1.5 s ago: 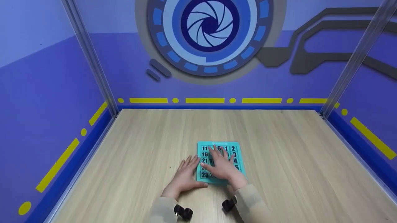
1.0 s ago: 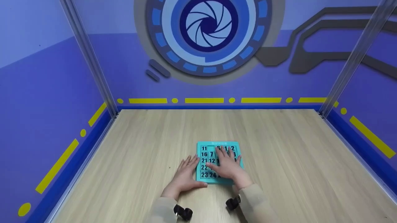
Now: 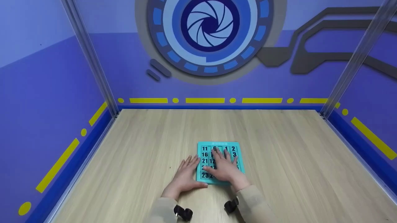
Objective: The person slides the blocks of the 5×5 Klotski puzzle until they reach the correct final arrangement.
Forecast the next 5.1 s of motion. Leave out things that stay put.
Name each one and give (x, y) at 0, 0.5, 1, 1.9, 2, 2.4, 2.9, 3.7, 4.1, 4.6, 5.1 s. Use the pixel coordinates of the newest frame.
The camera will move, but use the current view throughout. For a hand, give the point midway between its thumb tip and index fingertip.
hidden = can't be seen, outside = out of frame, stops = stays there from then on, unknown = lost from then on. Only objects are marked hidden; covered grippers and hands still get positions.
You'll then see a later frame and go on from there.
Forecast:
right hand: (210, 160) (208, 160) (211, 159) (218, 159) (218, 159) (214, 160) (212, 160) (222, 157) unknown

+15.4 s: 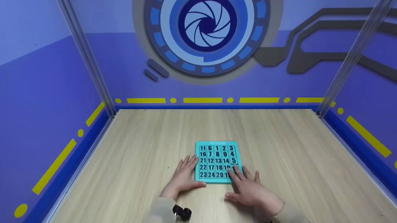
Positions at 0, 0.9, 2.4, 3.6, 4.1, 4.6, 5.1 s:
teal number 15 tile: (228, 175) (228, 175) (233, 175) (236, 175) stops

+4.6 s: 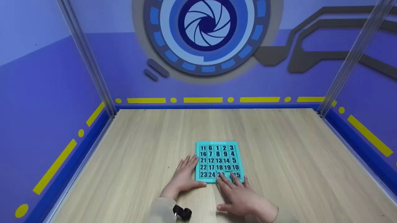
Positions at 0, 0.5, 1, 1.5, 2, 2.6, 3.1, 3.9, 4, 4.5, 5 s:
teal number 24 tile: (212, 175) (212, 175) (212, 175) (212, 175) (212, 175) (212, 175) (216, 175) (220, 175) stops

